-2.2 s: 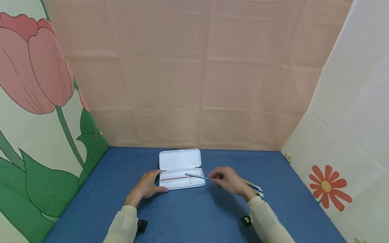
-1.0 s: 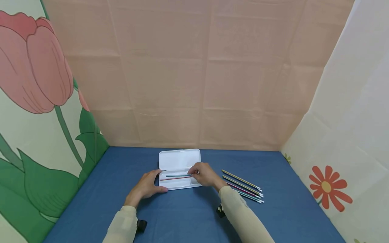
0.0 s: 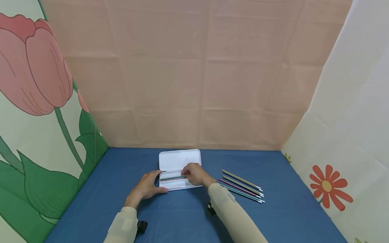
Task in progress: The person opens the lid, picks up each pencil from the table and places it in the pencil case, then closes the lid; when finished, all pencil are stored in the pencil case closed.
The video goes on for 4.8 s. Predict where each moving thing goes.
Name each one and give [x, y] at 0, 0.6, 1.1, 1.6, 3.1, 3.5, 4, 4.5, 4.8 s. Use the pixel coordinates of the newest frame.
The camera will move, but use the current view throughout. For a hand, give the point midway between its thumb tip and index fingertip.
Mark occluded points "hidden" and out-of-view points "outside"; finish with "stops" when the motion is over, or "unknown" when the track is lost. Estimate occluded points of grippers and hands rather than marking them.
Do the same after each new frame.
right hand: [182, 175] [182, 175] [187, 176] [203, 178] [239, 195] [240, 197] [241, 201] stops

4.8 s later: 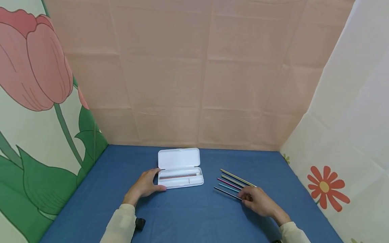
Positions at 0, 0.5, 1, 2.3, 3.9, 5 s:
black striped pencil: [235, 196] [231, 192] [222, 186] [193, 173] [178, 174] [178, 174]
right hand: [237, 200] [234, 195] [225, 188] [198, 174] [182, 173] [182, 173]

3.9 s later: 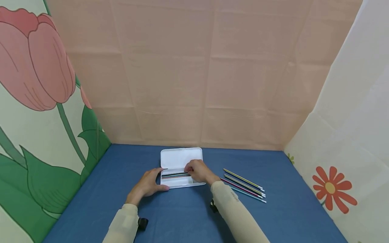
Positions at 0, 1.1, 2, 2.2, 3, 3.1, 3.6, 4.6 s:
right hand: [185, 172] [185, 172] [191, 172] [194, 172] [214, 179] [217, 180] [233, 184] [243, 195]

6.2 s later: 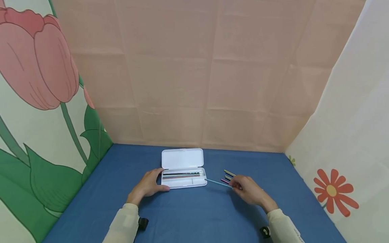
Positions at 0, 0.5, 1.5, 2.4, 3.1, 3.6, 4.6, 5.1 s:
light teal pencil: [226, 185] [208, 173] [189, 172] [182, 173] stops
right hand: [229, 188] [212, 175] [197, 171] [187, 172] [188, 170] [192, 169] [210, 178] [229, 183]

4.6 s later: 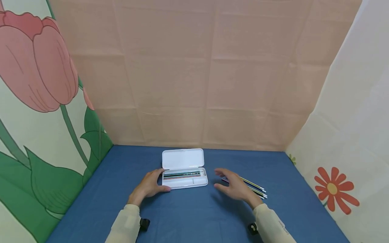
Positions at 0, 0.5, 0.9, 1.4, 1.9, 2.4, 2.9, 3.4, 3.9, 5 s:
red striped pencil: [227, 181] [227, 181] [227, 181] [227, 181] [243, 194] [242, 193] [240, 191] [231, 186] [216, 183] [190, 173]
right hand: [211, 178] [230, 183] [240, 188] [244, 193] [247, 198] [247, 198] [247, 195] [238, 189] [225, 185] [200, 174]

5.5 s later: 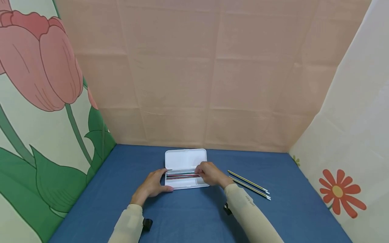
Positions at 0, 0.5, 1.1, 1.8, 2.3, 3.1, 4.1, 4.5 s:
right hand: [196, 175] [194, 175] [193, 176] [200, 177] [220, 182] [245, 190] [250, 195] [251, 198]

